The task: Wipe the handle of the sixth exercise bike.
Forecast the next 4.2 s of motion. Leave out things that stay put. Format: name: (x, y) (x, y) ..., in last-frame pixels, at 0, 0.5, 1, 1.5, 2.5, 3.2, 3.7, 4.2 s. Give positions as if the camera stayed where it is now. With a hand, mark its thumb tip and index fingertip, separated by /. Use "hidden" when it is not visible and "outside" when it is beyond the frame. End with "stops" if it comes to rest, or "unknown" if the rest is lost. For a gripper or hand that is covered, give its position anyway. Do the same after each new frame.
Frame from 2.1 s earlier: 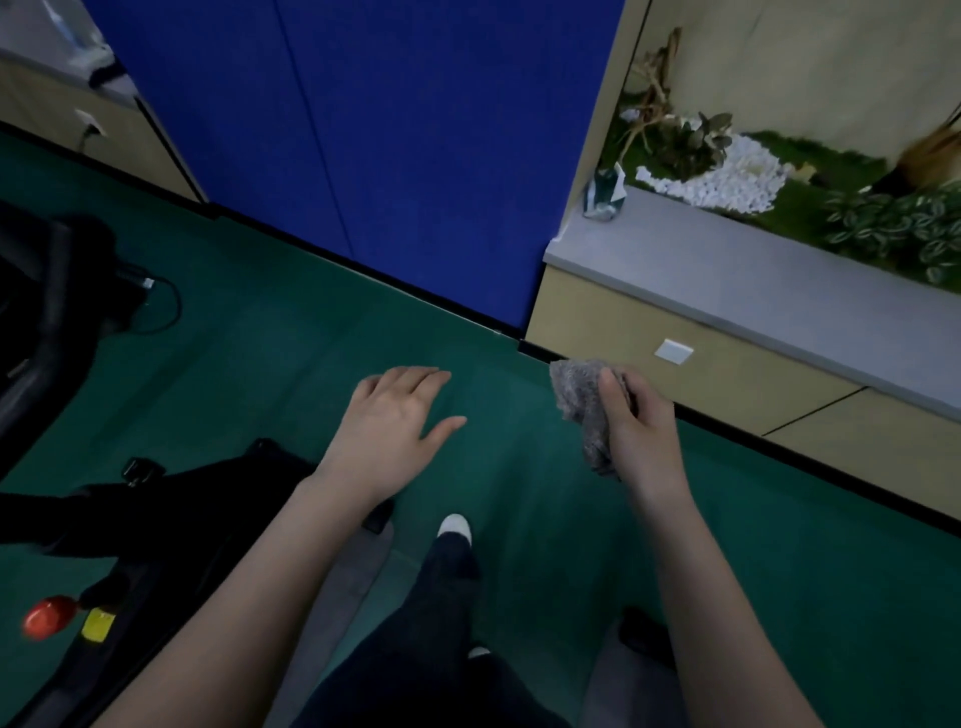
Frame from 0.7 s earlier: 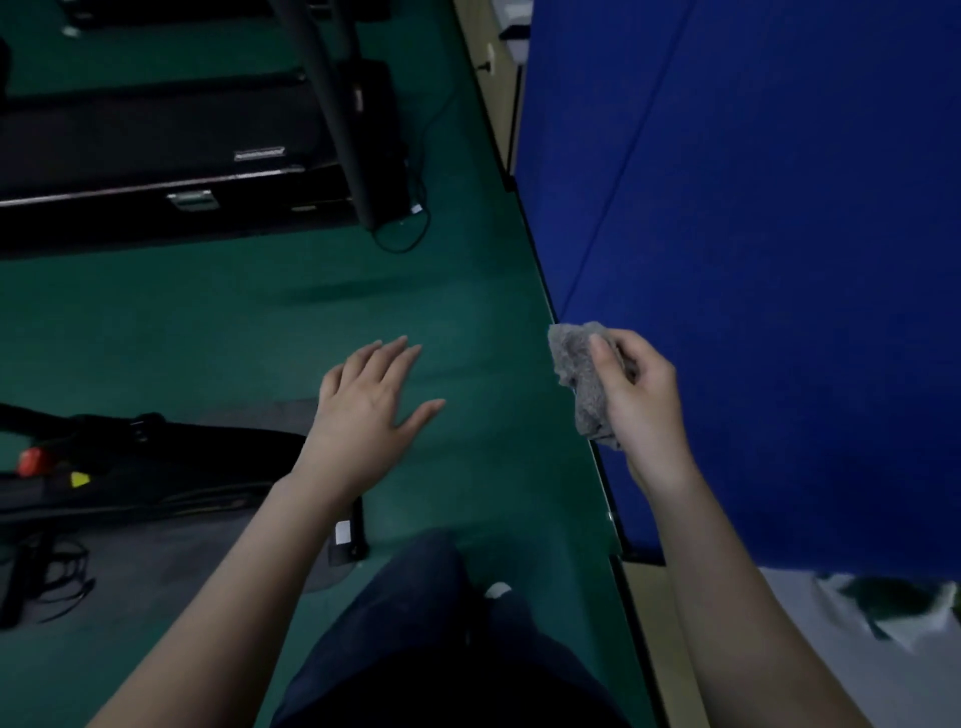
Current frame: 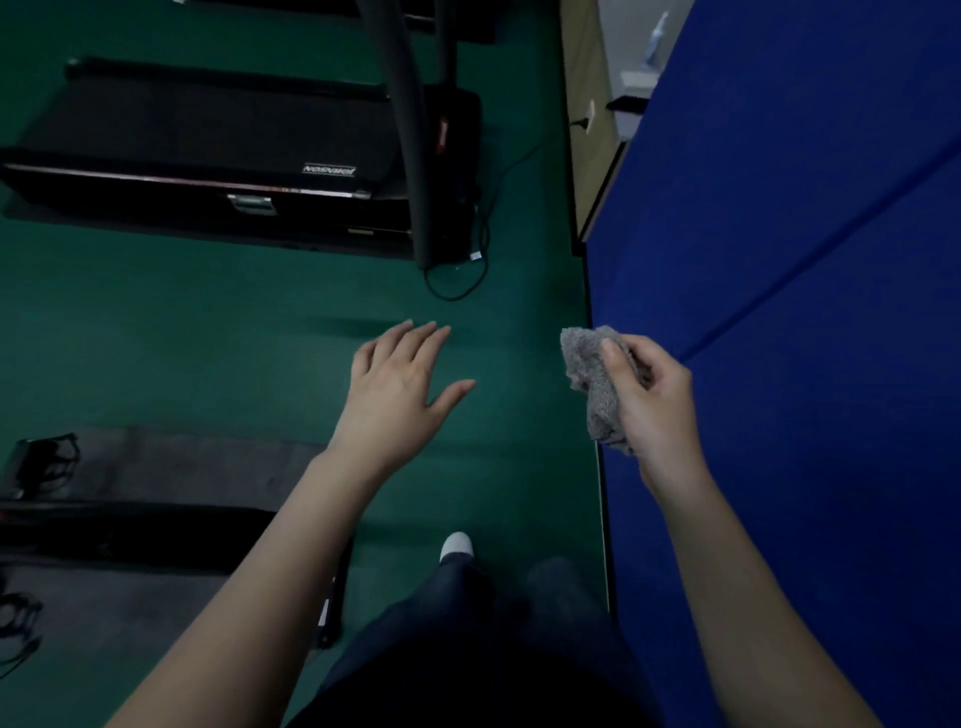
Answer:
gray cleaning cloth: (596, 381) (448, 230) (403, 118) (258, 78) (9, 47) outside outside outside
left hand: (469, 379)/(442, 330) (354, 275)/(313, 265) (335, 179)/(283, 190) (209, 151)/(156, 164) (19, 133)/outside outside outside outside
right hand: (606, 340)/(595, 337) (440, 195)/(433, 201) (386, 91)/(379, 93) (235, 48)/(231, 60) outside outside outside outside

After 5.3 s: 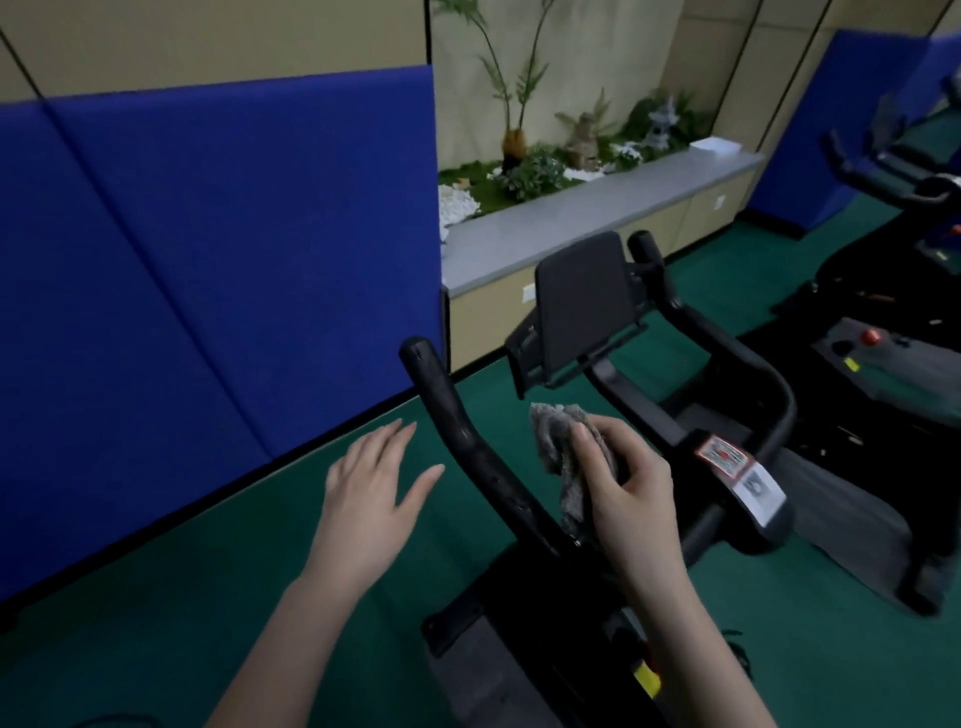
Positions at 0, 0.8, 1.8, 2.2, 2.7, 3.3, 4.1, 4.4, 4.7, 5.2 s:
gray cleaning cloth: (568, 458) (405, 346) (442, 371) (444, 371) (403, 339) (400, 364) (398, 350) (427, 360) (441, 379) (457, 428)
left hand: (437, 464)/(413, 415) (450, 415)/(422, 387) (450, 419)/(420, 389) (451, 423)/(419, 393) (453, 419)/(421, 392) (451, 419)/(437, 410) (447, 415)/(434, 411) (447, 417)/(438, 409) (403, 398)/(406, 382) (414, 357)/(409, 343)
right hand: (574, 427)/(559, 431) (398, 352)/(380, 341) (437, 335)/(419, 358) (443, 337)/(431, 357) (401, 322)/(387, 325) (377, 404)/(385, 409) (368, 313)/(379, 346) (422, 313)/(406, 349) (439, 355)/(448, 326) (458, 412)/(464, 393)

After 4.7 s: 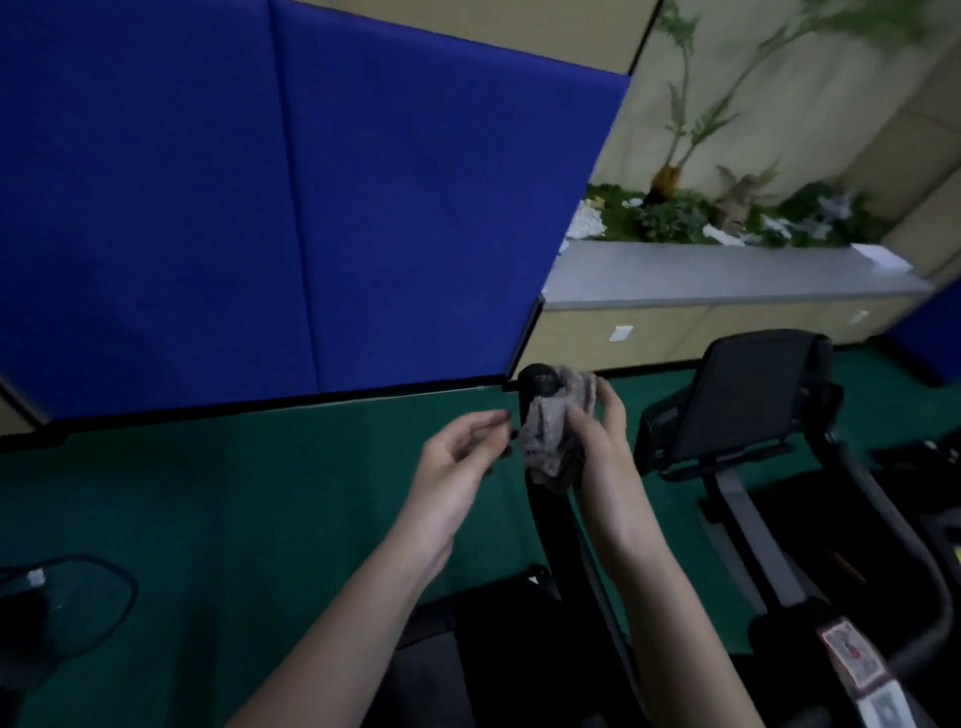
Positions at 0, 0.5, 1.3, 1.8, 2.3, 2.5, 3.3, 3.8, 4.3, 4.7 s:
gray cleaning cloth: (556, 423) (552, 486) (563, 514) (572, 502) (563, 515) (566, 530) (594, 580) (591, 627) (498, 545) (518, 597)
left hand: (508, 427)/(516, 411) (540, 391)/(540, 372) (565, 437)/(576, 413) (574, 417)/(557, 422) (575, 408)/(554, 419) (576, 404)/(557, 415) (576, 405)/(557, 422) (577, 414)/(561, 425) stops
right hand: (568, 400)/(583, 368) (562, 470)/(573, 449) (580, 492)/(577, 480) (559, 477)/(534, 465) (560, 500)/(568, 491) (553, 515)/(572, 493) (591, 577)/(613, 568) (572, 639)/(623, 631) (508, 519)/(517, 556) (539, 584)/(523, 617)

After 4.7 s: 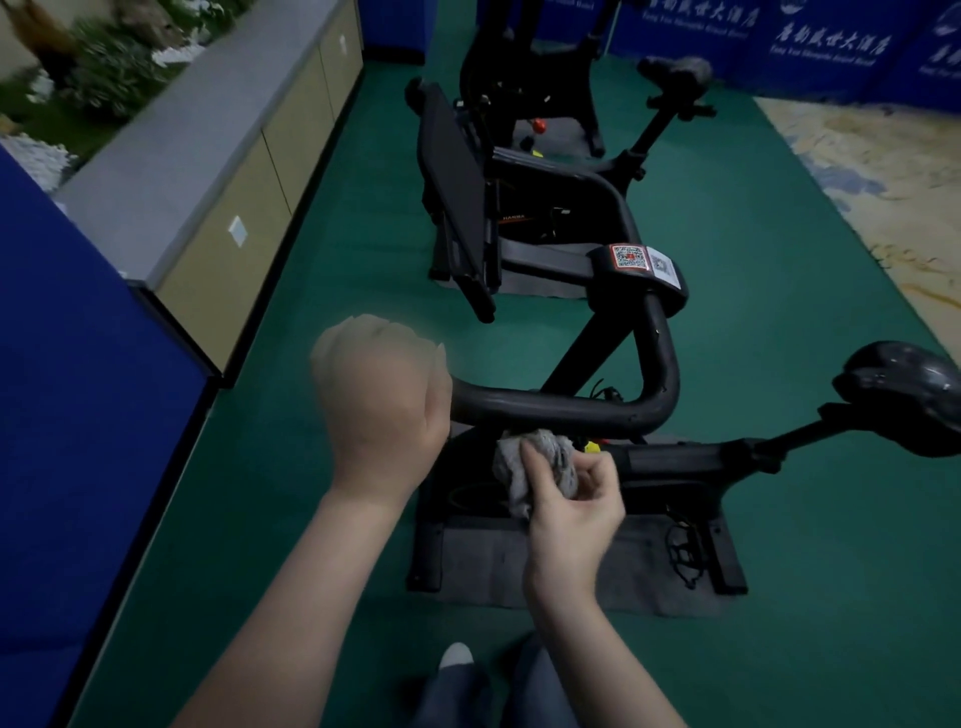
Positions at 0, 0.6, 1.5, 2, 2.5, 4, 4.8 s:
gray cleaning cloth: (533, 468) (550, 452) (647, 440) (566, 472) (581, 473) (640, 383) (621, 381)
left hand: (419, 333)/(411, 353) (448, 345)/(435, 360) (506, 389)/(493, 387) (504, 387)/(491, 385) (503, 387)/(490, 386) (566, 397)/(555, 389) (562, 392)/(554, 388)
right hand: (529, 445)/(551, 470) (538, 430)/(557, 438) (638, 410)/(657, 422) (547, 459)/(561, 437) (562, 458)/(580, 445) (631, 383)/(629, 363) (603, 390)/(602, 387)

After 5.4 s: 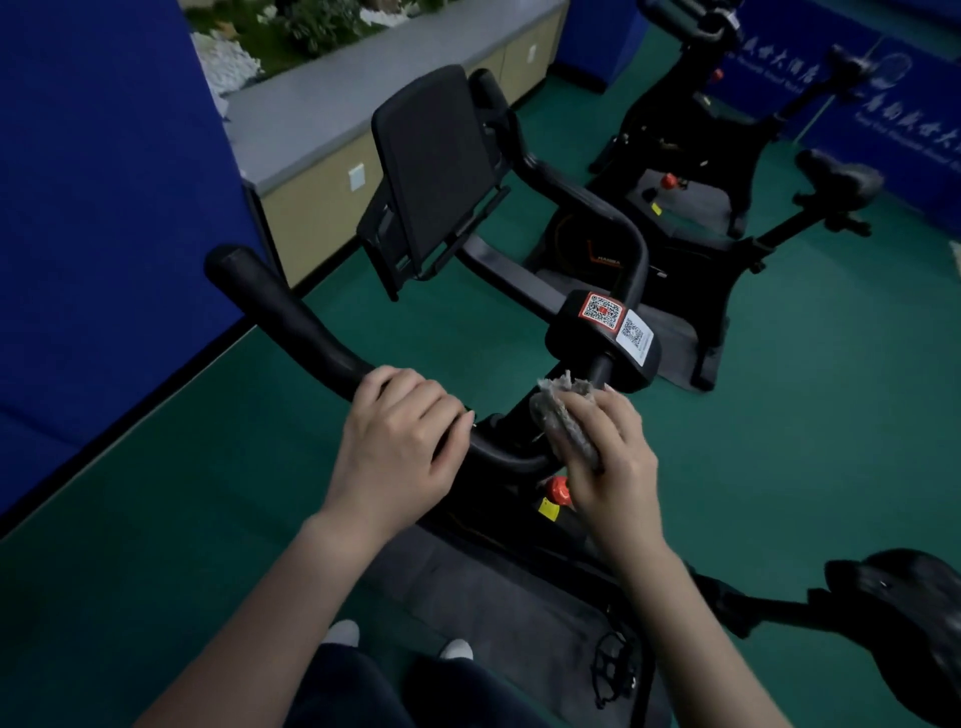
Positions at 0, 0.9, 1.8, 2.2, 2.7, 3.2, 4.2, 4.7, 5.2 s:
gray cleaning cloth: (565, 416) (580, 468) (594, 438) (610, 416) (591, 369) (549, 382) (535, 411) (592, 400) (776, 647)
left hand: (462, 402)/(450, 417) (485, 404)/(470, 433) (482, 403)/(466, 436) (480, 401)/(467, 433) (480, 402)/(468, 434) (479, 402)/(466, 431) (481, 402)/(470, 433) (523, 430)/(506, 433) (665, 595)/(649, 570)
right hand: (558, 425)/(561, 391) (570, 476)/(583, 473) (586, 438)/(575, 417) (602, 419)/(607, 404) (580, 372)/(581, 350) (538, 393)/(527, 379) (519, 423)/(509, 411) (586, 399)/(588, 377) (765, 642)/(780, 621)

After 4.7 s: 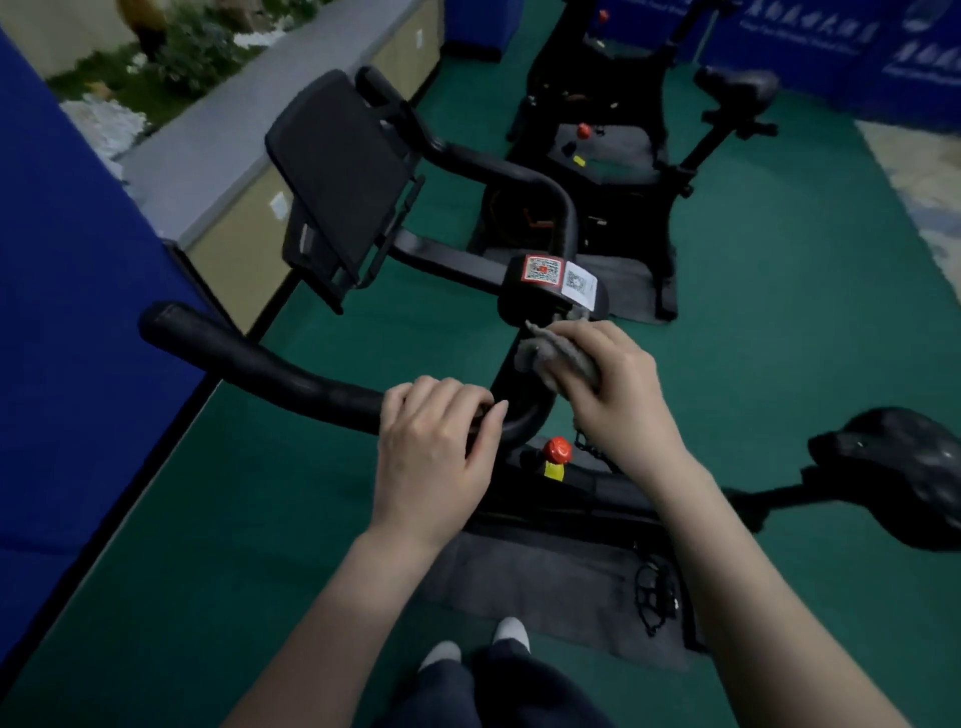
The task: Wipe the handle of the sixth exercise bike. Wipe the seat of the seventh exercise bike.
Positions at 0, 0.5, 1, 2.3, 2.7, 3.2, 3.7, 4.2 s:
gray cleaning cloth: (553, 354) (770, 524) outside outside outside outside outside outside
left hand: (496, 400)/(483, 408) (663, 509)/(645, 493) outside/(952, 719) outside outside outside outside outside
right hand: (547, 355)/(544, 335) (760, 523)/(767, 500) outside outside outside outside outside outside

